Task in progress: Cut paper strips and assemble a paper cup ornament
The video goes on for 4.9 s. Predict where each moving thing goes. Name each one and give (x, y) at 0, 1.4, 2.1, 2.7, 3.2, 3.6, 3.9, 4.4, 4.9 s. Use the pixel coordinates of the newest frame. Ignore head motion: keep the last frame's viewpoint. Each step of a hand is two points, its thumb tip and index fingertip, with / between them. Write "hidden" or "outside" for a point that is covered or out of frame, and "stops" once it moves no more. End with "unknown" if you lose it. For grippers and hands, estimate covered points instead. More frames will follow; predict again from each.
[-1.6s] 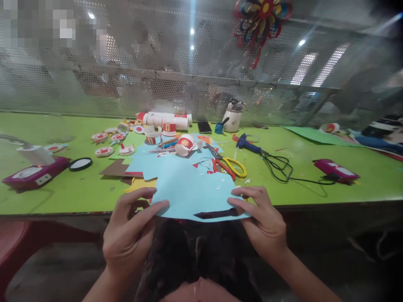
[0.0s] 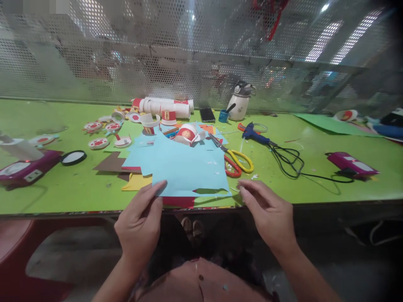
light blue paper sheet with cut-out slit: (189, 168) (187, 165) (180, 161) (172, 147) (170, 153) (184, 162) (198, 169) (215, 188) (208, 184)
left hand: (159, 197)/(162, 183) (154, 175)/(144, 157) (170, 169)/(171, 159) (163, 160)/(162, 148) (162, 167)/(158, 151) (168, 174)/(165, 159) (145, 197)/(126, 160) (190, 216)/(214, 213) (171, 210)/(187, 208)
right hand: (243, 191)/(239, 184) (225, 171)/(228, 155) (232, 169)/(229, 156) (220, 171)/(208, 154) (219, 182)/(212, 167) (228, 189)/(225, 177) (234, 198)/(230, 192) (239, 210)/(232, 205) (245, 207)/(245, 201)

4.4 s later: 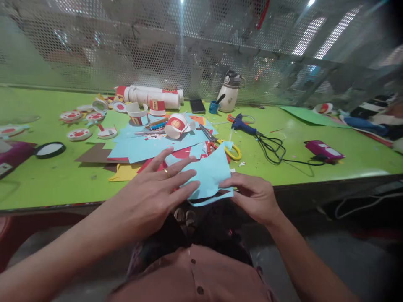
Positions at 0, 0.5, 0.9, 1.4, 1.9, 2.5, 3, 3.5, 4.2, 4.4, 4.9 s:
light blue paper sheet with cut-out slit: (205, 173) (198, 170) (196, 171) (193, 170) (187, 168) (184, 167) stops
left hand: (180, 200)/(204, 195) (162, 196)/(178, 192) (147, 191)/(159, 189) (162, 200)/(173, 195) (163, 200)/(168, 198) (164, 188)/(160, 195) (164, 188)/(159, 195) (159, 188)/(163, 189) (155, 198)/(163, 187) (158, 201)/(167, 192) (161, 194)/(167, 187)
right hand: (227, 193)/(220, 188) (232, 190)/(232, 184) (233, 187)/(234, 181) (232, 174)/(227, 169) (194, 194)/(189, 189) (187, 183)/(191, 186) (188, 183)/(190, 185) (188, 182)/(190, 184) stops

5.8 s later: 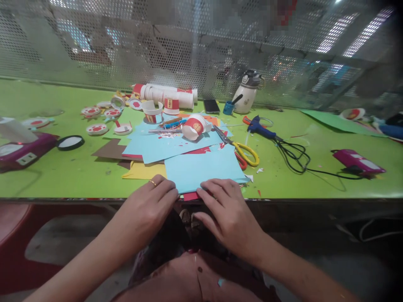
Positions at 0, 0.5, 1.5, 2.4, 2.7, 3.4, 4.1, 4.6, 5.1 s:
light blue paper sheet with cut-out slit: (203, 169) (201, 169) (201, 167) (200, 167) (200, 166) (200, 174) (209, 178) (207, 167) (202, 168)
left hand: (173, 201)/(176, 203) (179, 206)/(184, 193) (181, 187)/(182, 189) (181, 186)/(182, 178) (178, 186)/(180, 182) (168, 198)/(177, 199) (174, 221)/(190, 213) (172, 207)/(178, 203) (153, 182)/(145, 161)
right hand: (199, 212)/(198, 192) (219, 201)/(217, 186) (218, 185)/(213, 181) (213, 185)/(204, 175) (213, 183)/(204, 175) (234, 177)/(229, 173) (250, 174)/(252, 154) (253, 168)/(257, 146) (248, 165)/(251, 146)

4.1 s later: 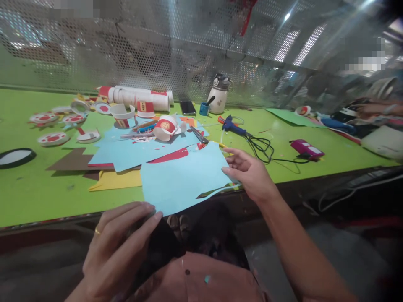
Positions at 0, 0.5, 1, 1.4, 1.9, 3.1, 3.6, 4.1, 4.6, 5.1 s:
light blue paper sheet with cut-out slit: (184, 178) (182, 169) (180, 170) (182, 171) (182, 172) (104, 97) (173, 95) (151, 99) (162, 104) (166, 109)
scissors with red and yellow handles: (208, 141) (208, 141) (208, 141) (208, 141) (208, 141) (209, 148) (226, 144) (267, 170) (244, 164) (242, 166)
left hand: (150, 227)/(164, 215) (148, 213)/(153, 207) (122, 190)/(114, 169) (128, 164)/(104, 144) (146, 162)/(136, 152) (126, 138)/(128, 127) (169, 103)/(164, 95) (151, 106)/(150, 107) (165, 111)/(166, 113) (166, 114)/(169, 114)
right hand: (222, 169)/(223, 151) (223, 163)/(226, 143) (219, 162)/(222, 144) (223, 164)/(222, 145) (222, 167)/(223, 155) (221, 151)/(220, 149) (216, 143)/(216, 141) (266, 180)/(256, 169) (235, 167)/(232, 164) (235, 168)/(230, 165)

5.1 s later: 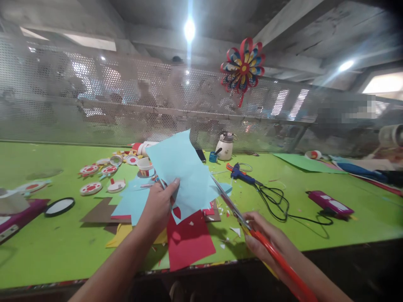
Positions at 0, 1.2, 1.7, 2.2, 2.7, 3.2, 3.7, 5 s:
light blue paper sheet with cut-out slit: (183, 174) (147, 157) (201, 142) (218, 176) stops
scissors with red and yellow handles: (251, 231) (251, 206) (274, 217) (323, 250) (286, 287) outside (261, 228) (256, 216)
red paper sheet: (190, 240) (190, 240) (190, 240) (190, 240) (191, 232) (191, 241) (189, 239) (186, 234)
left hand: (183, 179)/(184, 175) (151, 169)/(145, 162) (199, 144)/(193, 138) (213, 162)/(208, 159) (185, 276)/(192, 250) (166, 284)/(178, 265) (168, 280)/(173, 280) (172, 271)/(172, 275)
right hand: (243, 235)/(240, 227) (238, 206)/(244, 202) (266, 217)/(268, 213) (312, 254)/(305, 238) (271, 292)/(268, 270) outside (258, 240)/(255, 221) (206, 259)/(207, 265)

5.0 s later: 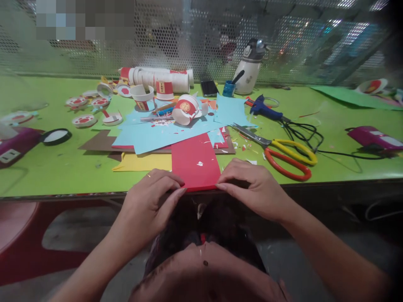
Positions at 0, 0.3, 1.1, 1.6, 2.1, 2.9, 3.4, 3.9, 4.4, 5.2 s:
left hand: (182, 191)/(182, 194) (182, 179)/(183, 182) (180, 178)/(176, 186) (181, 176)/(176, 185) (181, 175)/(176, 184) (181, 176)/(174, 185) (181, 176)/(174, 184) (179, 176)/(176, 180) (185, 200)/(195, 180) (208, 209)/(211, 187)
right hand: (218, 183)/(219, 188) (219, 171)/(219, 177) (216, 173)/(223, 179) (214, 171)/(224, 175) (214, 170)/(223, 174) (214, 170)/(224, 174) (218, 171)/(225, 175) (218, 171)/(224, 173) (217, 171)/(222, 173) (220, 183)/(211, 173)

